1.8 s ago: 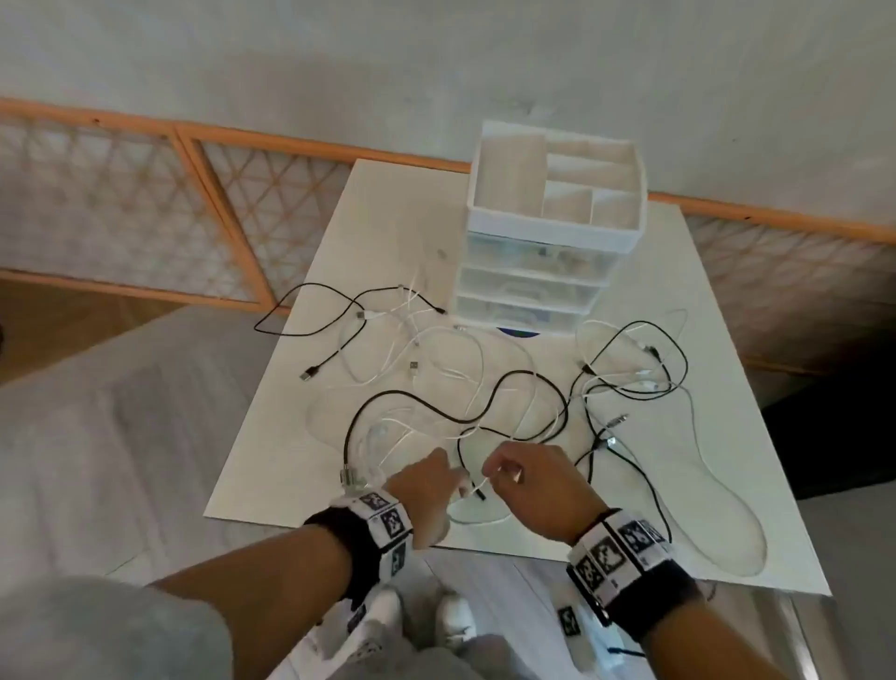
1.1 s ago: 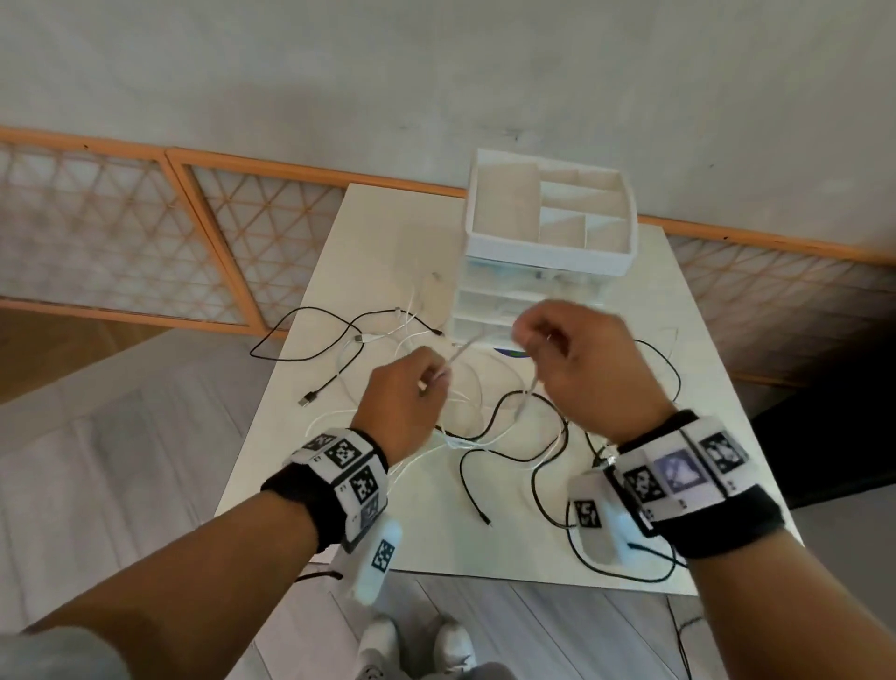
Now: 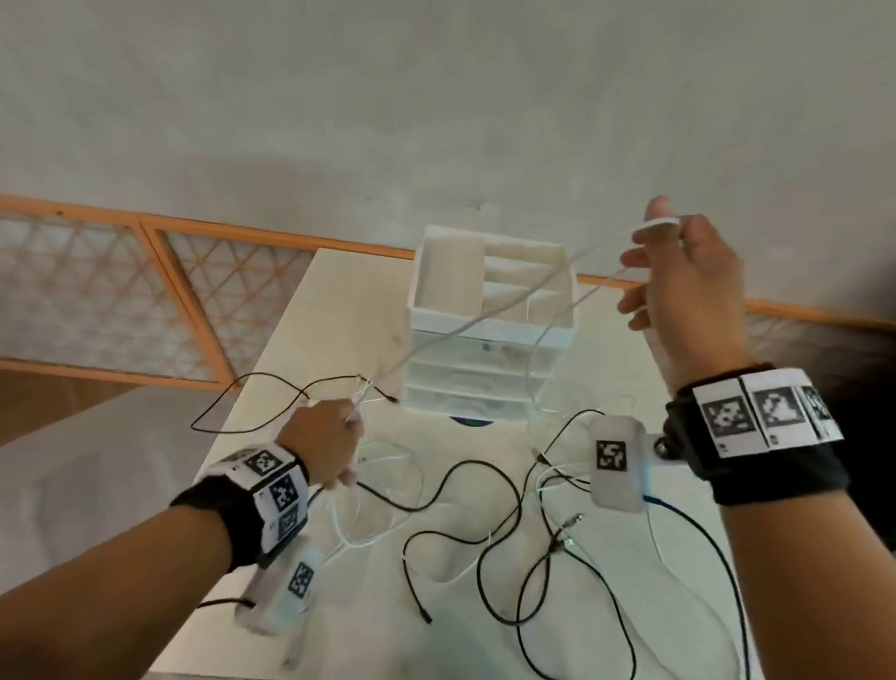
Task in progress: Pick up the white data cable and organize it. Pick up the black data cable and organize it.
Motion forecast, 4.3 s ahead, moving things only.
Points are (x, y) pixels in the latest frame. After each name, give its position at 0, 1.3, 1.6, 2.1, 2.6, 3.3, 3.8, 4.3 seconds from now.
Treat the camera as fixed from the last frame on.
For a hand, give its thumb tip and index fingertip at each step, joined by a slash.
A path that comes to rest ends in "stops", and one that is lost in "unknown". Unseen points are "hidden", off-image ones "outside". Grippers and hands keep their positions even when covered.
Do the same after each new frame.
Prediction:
white data cable: (511, 301) (572, 376) (468, 394) (408, 449) hidden hidden hidden hidden
thick black data cable: (483, 465) (483, 465) (483, 465) (483, 465) (480, 413) (476, 421) (504, 311) (549, 352)
left hand: (357, 419)/(359, 438) (363, 416)/(340, 450) (406, 385)/(395, 434) (355, 484)/(348, 513) (499, 475)/(478, 459) (408, 446)/(381, 431) (440, 393)/(434, 424) (425, 399)/(404, 431)
right hand: (657, 200)/(630, 243) (613, 318)/(638, 267) (519, 432)/(528, 365) (472, 502)/(495, 479) (501, 382)/(491, 398) (567, 367)/(543, 353) (564, 313)/(546, 278) (702, 289)/(669, 324)

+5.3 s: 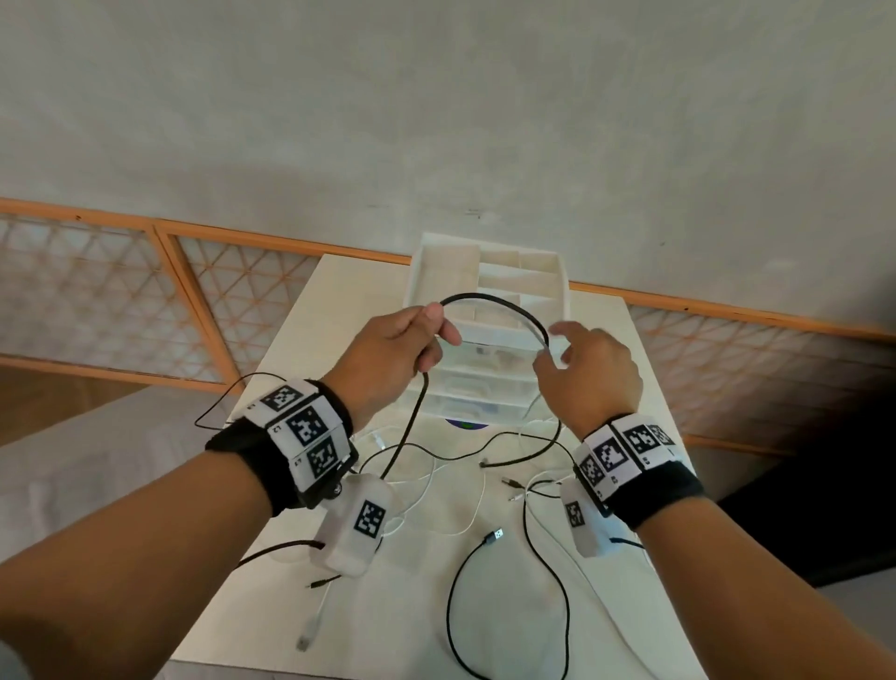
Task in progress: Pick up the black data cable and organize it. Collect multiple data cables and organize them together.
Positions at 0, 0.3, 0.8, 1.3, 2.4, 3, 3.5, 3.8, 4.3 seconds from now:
thick black data cable: (490, 297) (487, 315) (533, 333) (456, 378) (460, 395) (500, 415) (468, 491) (438, 472) (418, 422)
black USB cable: (566, 617) (566, 617) (566, 617) (566, 617) (566, 617) (566, 617) (555, 601) (521, 502) (410, 413)
left hand: (437, 302)/(455, 343) (458, 307)/(470, 356) (373, 374)/(369, 418) (374, 355)/(395, 377) (466, 436)/(455, 421) (396, 457)/(361, 492) (366, 438)/(366, 471) (349, 444)/(347, 472) (408, 413)/(411, 448)
right hand: (542, 348)/(548, 326) (488, 310)/(499, 313) (652, 225)/(633, 243) (576, 398)/(581, 354) (471, 388)/(502, 421) (590, 376)/(579, 365) (434, 624)/(462, 608) (515, 514)/(516, 518) (440, 411)/(448, 418)

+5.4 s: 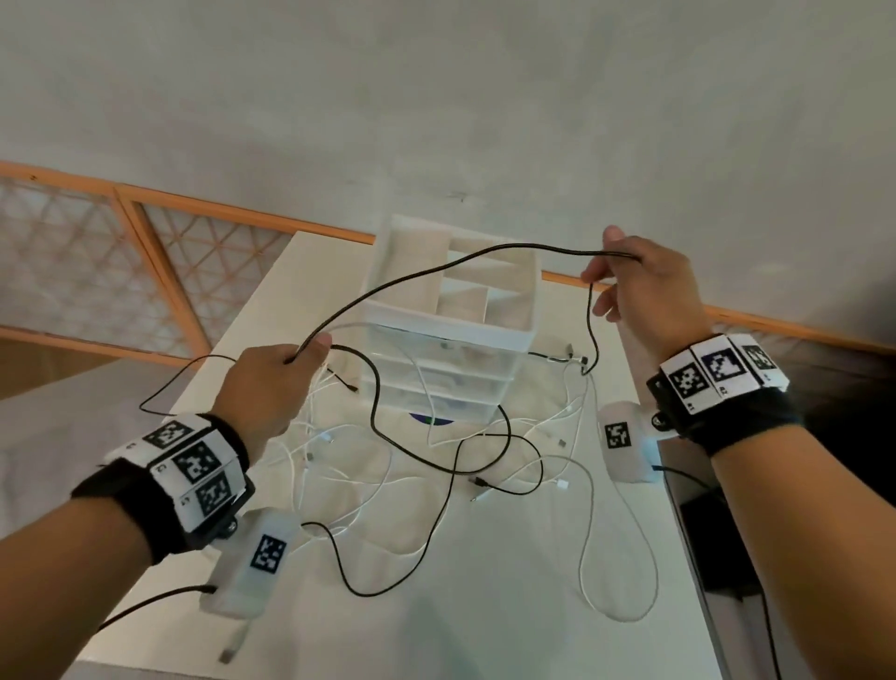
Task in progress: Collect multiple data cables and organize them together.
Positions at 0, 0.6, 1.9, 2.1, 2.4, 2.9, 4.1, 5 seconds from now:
thick black data cable: (434, 465) (429, 469) (435, 373) (415, 400) (403, 415) (435, 427) (409, 418) (406, 459)
black USB cable: (476, 255) (497, 260) (434, 352) hidden hidden hidden hidden hidden
long white data cable: (616, 589) (616, 589) (616, 589) (616, 589) (616, 589) (616, 589) (463, 353) (533, 331)
left hand: (330, 330)/(294, 378) (425, 404)/(404, 436) (317, 384)/(272, 412) (308, 388)/(281, 414) (371, 389)/(355, 420) (283, 467)/(295, 476) (361, 415)/(357, 451) (314, 379)/(301, 413)
right hand: (609, 233)/(589, 267) (636, 184)/(589, 246) (524, 353)/(538, 333) (505, 386)/(519, 340) (393, 448)/(423, 461) (449, 479)/(463, 442) (491, 337)/(482, 344) (614, 228)/(594, 254)

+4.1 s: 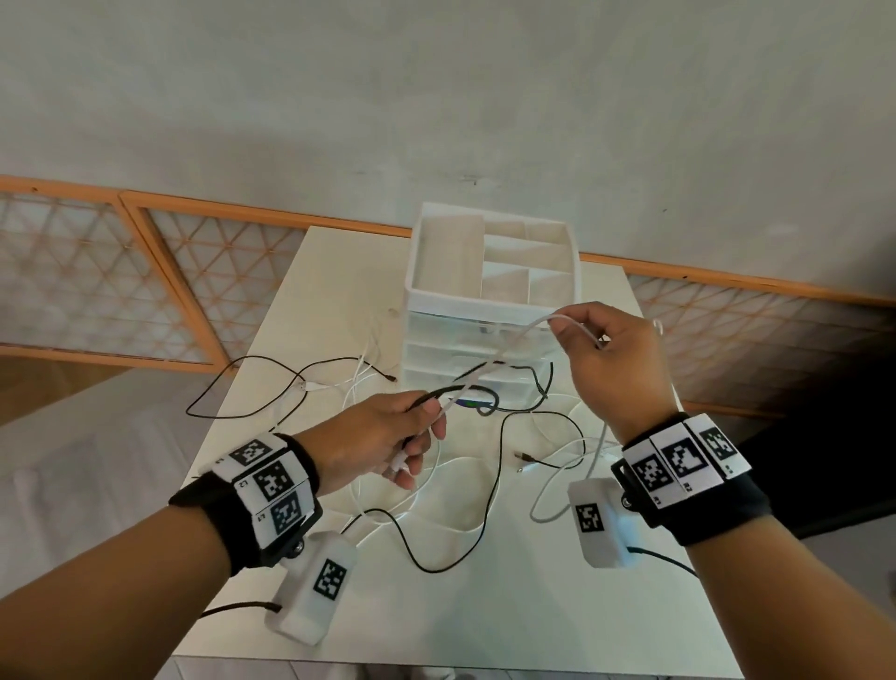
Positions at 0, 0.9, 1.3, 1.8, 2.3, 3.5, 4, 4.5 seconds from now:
thick black data cable: (483, 400) (476, 440) (465, 428) (480, 374) (539, 364) (475, 345) (481, 352) (460, 367)
long white data cable: (525, 334) (604, 304) (606, 265) (516, 332) (588, 343) hidden hidden hidden
thin black data cable: (484, 519) (484, 519) (484, 519) (484, 519) (484, 519) (503, 510) (549, 415) (513, 302)
left hand: (436, 400)/(437, 436) (378, 370)/(371, 403) (349, 361)/(352, 388) (441, 302)/(445, 354) (446, 406)/(415, 425) (485, 361)/(479, 388) (432, 315)/(408, 337) (372, 298)/(348, 336)
right hand: (557, 315)/(551, 323) (676, 200)/(653, 227) (661, 185)/(679, 163) (517, 371)/(521, 307) (599, 309)/(608, 286) (496, 384)/(486, 373) (557, 345)/(558, 378) (621, 336)/(616, 371)

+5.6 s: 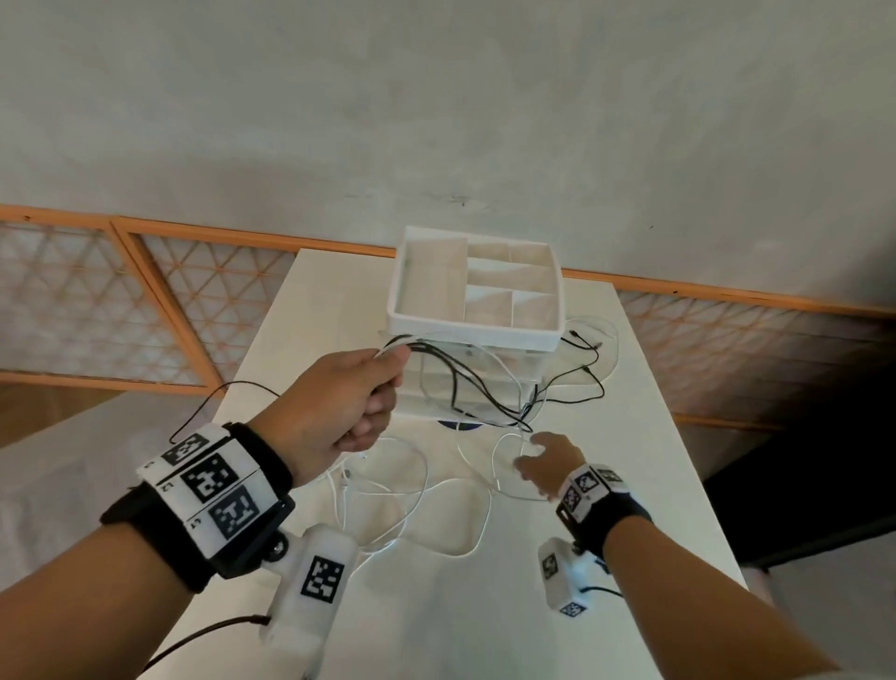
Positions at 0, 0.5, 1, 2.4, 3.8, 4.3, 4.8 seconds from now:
thick black data cable: (462, 386) (437, 395) (452, 381) (459, 448) (426, 466) (437, 413) (465, 421)
thin white data cable: (504, 463) (509, 471) (467, 408) (463, 454) (517, 449) hidden hidden
white USB cable: (427, 512) (427, 512) (427, 512) (427, 512) (427, 512) (412, 407) (481, 358)
left hand: (405, 348)/(393, 382) (369, 355)/(369, 370) (452, 393)/(443, 420) (459, 421)/(422, 466) (343, 469)/(299, 513) (405, 410)/(401, 446) (409, 411)/(401, 444)
right hand: (514, 463)/(525, 444) (510, 416)/(501, 420) (453, 408)/(473, 406) (434, 471)/(450, 475) (415, 558)/(416, 533) (457, 402)/(448, 407) (547, 334)/(550, 339)

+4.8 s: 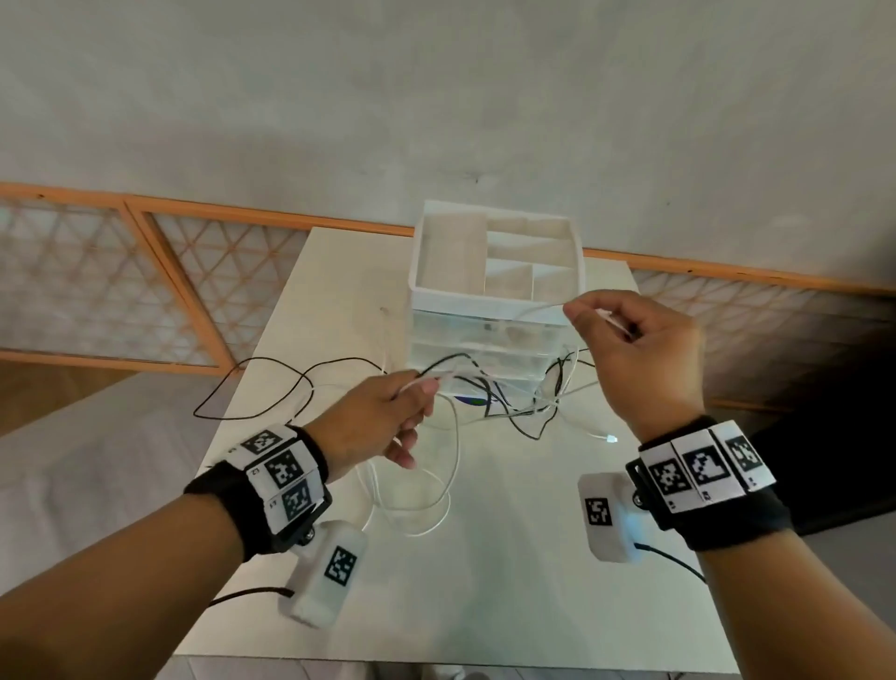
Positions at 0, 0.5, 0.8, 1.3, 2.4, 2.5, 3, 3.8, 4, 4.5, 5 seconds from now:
thick black data cable: (490, 390) (481, 377) (472, 377) (476, 386) (503, 360) (498, 363) (485, 400) (513, 379) (507, 396) (511, 357) (529, 372)
white USB cable: (518, 320) (571, 336) (576, 332) (582, 287) (512, 366) (507, 377) (511, 384) hidden hidden hidden hidden
white charging cable: hidden (452, 463) (452, 463) (452, 463) (452, 463) (452, 463) (441, 484) (498, 356) (567, 303) (532, 319) (601, 262)
left hand: (435, 380)/(428, 412) (398, 350)/(401, 371) (378, 352)/(383, 362) (395, 363)/(400, 385) (440, 375)/(396, 396) (408, 406)/(380, 426) (392, 409)/(395, 425) (476, 351)/(488, 373) (441, 369)/(437, 403) (456, 295)/(473, 311) (479, 346)/(479, 380)
right hand: (575, 303)/(578, 307) (624, 285)/(603, 306) (641, 301)/(630, 302) (696, 185)/(659, 198) (576, 380)/(586, 383) (593, 360)/(604, 336) (479, 497)/(468, 487) (507, 318)/(508, 324) (625, 214)/(623, 226) (541, 295)/(544, 303) (639, 198)/(635, 211)

